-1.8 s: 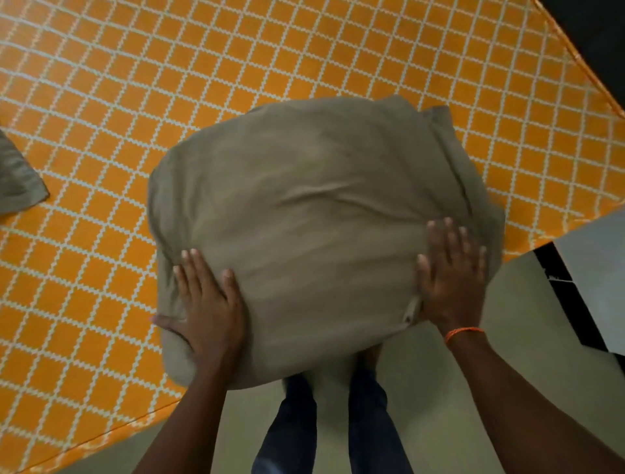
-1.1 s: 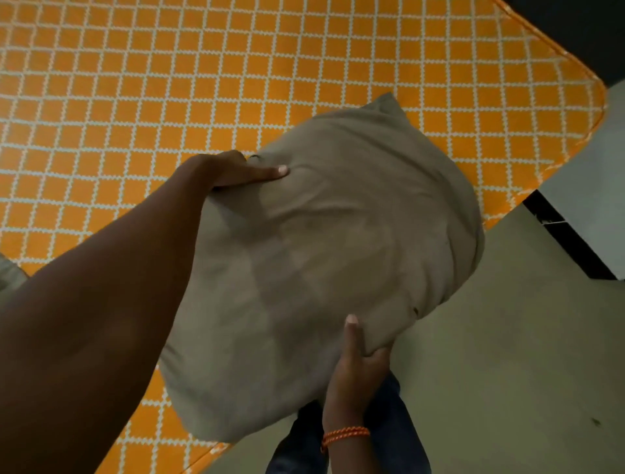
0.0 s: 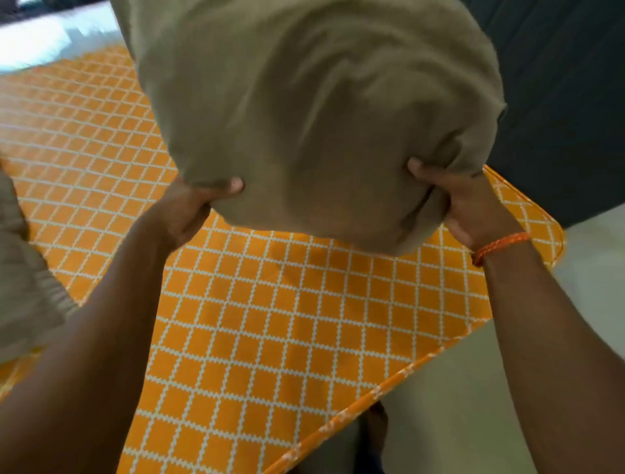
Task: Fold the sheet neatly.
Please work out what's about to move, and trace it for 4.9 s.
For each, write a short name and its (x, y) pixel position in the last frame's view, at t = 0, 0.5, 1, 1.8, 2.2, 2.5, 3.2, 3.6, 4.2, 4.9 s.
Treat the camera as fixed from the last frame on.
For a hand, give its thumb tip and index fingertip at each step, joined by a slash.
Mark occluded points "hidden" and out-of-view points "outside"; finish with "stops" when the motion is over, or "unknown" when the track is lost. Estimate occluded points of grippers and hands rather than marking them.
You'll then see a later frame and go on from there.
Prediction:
folded taupe sheet: (317, 117) (330, 292) (332, 289) (331, 288) (332, 289) (332, 292) (336, 300) (335, 304) (332, 302) (339, 303)
left hand: (238, 193)/(239, 160) (238, 274)/(243, 286) (241, 276)/(227, 270) (311, 268)/(310, 245) (277, 264)/(264, 245) (265, 258)/(255, 239) (327, 226)/(328, 233) (311, 233)/(313, 225) (283, 257)/(272, 242) (284, 290)/(283, 270)
right hand: (413, 168)/(416, 147) (419, 278)/(403, 284) (416, 297)/(424, 292) (319, 275)/(320, 250) (377, 274)/(386, 251) (381, 259)/(407, 243) (372, 232)/(375, 242) (373, 238)/(374, 228) (369, 264)/(379, 247) (299, 295)/(300, 272)

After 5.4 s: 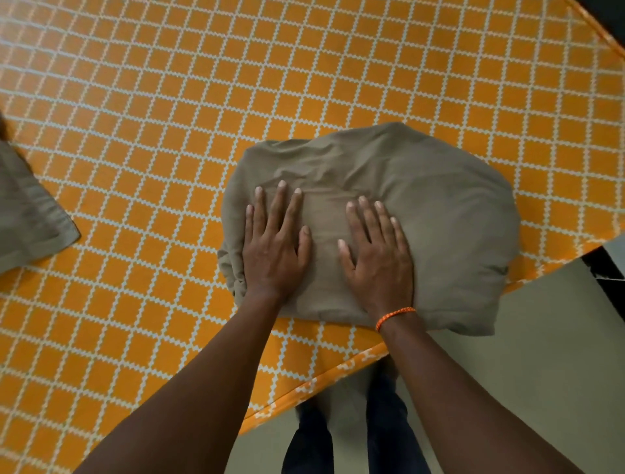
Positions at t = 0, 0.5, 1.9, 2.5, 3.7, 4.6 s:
folded taupe sheet: (371, 233) (365, 233) (355, 250) (218, 407) hidden hidden
left hand: (301, 228)/(292, 191) (234, 270)/(225, 240) (280, 243)/(280, 250) outside/(56, 371) unknown
right hand: (347, 240)/(359, 203) (445, 276)/(468, 246) (439, 226)/(446, 230) (481, 303)/(470, 310) unknown

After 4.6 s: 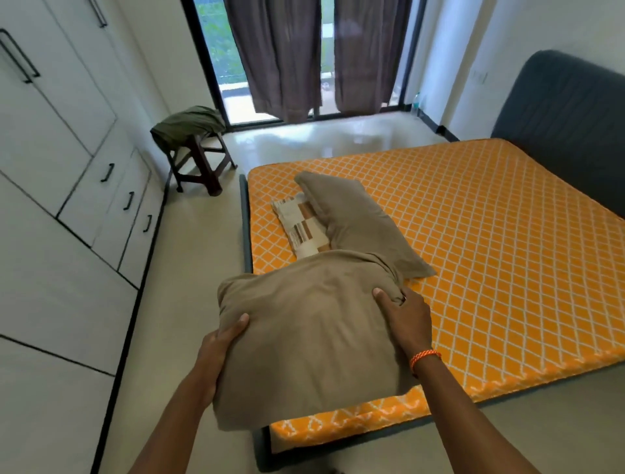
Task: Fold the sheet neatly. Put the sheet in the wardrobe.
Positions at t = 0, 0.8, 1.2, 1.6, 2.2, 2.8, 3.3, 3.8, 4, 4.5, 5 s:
folded taupe sheet: (312, 340) (141, 250) (86, 215) (84, 159) (86, 88) (72, 74) (69, 79) (103, 60) (120, 52) (127, 48) (100, 40)
white wardrobe door with black handle: (61, 73) (61, 73) (61, 73) (61, 73) (61, 73) (61, 73) (13, 28) (49, 1) outside (85, 4) (85, 4)
left hand: (250, 318)/(254, 329) (110, 247)/(122, 262) (57, 216)/(74, 232) (61, 165)/(74, 179) (63, 89)/(74, 110) (52, 73)/(55, 83) (42, 66)/(44, 79) (76, 55)/(79, 67) (97, 48)/(98, 58) (109, 47)/(110, 54) (71, 37)/(72, 47)
right hand: (377, 289)/(384, 296) (221, 227)/(225, 242) (161, 193)/(171, 209) (148, 144)/(159, 158) (119, 81)/(127, 88) (63, 68)/(77, 75) (41, 67)/(33, 65) (103, 55)/(96, 52) (123, 46)/(115, 40) (144, 41)/(144, 43) (116, 26)/(120, 34)

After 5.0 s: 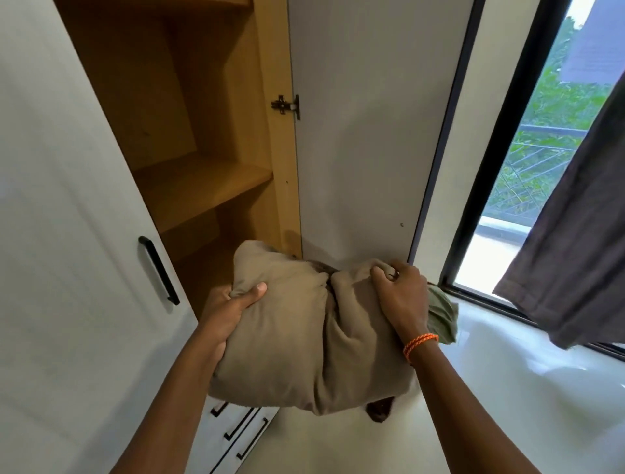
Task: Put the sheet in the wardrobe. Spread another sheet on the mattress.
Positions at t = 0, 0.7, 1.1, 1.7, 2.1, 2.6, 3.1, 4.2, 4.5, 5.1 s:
folded taupe sheet: (312, 332) (219, 165) (200, 165) (193, 173) (184, 170) (190, 168) (190, 168) hidden hidden hidden
white wardrobe door with black handle: (371, 132) (371, 132) (371, 132) (371, 132) (371, 132) (371, 132) (371, 132) (238, 164) (225, 167) (214, 165)
left hand: (265, 282)/(260, 287) (168, 135)/(156, 150) (166, 149)/(149, 145) (182, 166)/(174, 173) (189, 171)/(183, 170) (264, 213)/(270, 205) (373, 226)/(378, 220) (204, 245)/(198, 239) (184, 239)/(176, 242) (202, 246)/(200, 250)
right hand: (377, 267)/(375, 277) (246, 113)/(246, 109) (207, 140)/(212, 136) (196, 158)/(196, 156) (213, 173)/(212, 165) (281, 210)/(267, 205) (385, 227)/(388, 222) (233, 240)/(226, 253) (207, 236)/(201, 249) (211, 239)/(208, 241)

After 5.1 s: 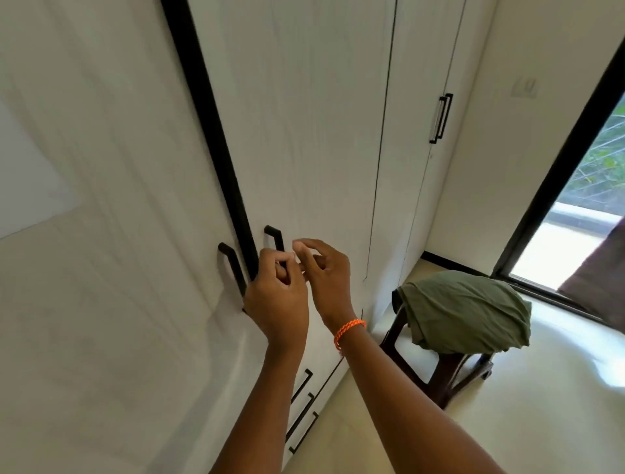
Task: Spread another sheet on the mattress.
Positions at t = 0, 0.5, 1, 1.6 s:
left hand: (290, 254)/(288, 259) (402, 271)/(404, 286) (457, 290)/(458, 296) (463, 315)/(451, 304)
right hand: (299, 246)/(293, 247) (433, 276)/(424, 283) (472, 287)/(466, 291) (480, 313)/(505, 339)

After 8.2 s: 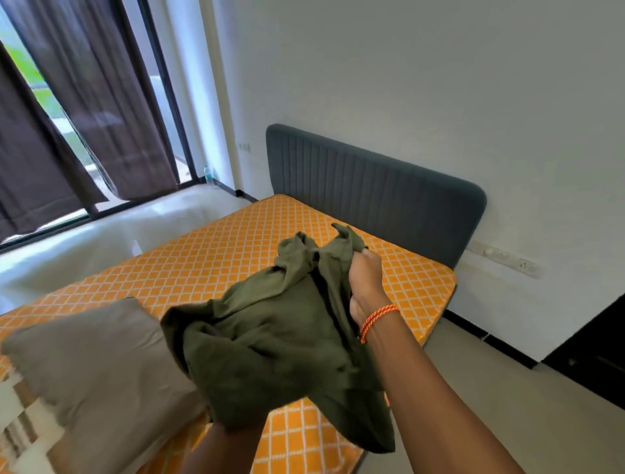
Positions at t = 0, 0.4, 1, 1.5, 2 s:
olive green sheet: hidden (304, 299) (317, 306) (314, 321) (317, 347)

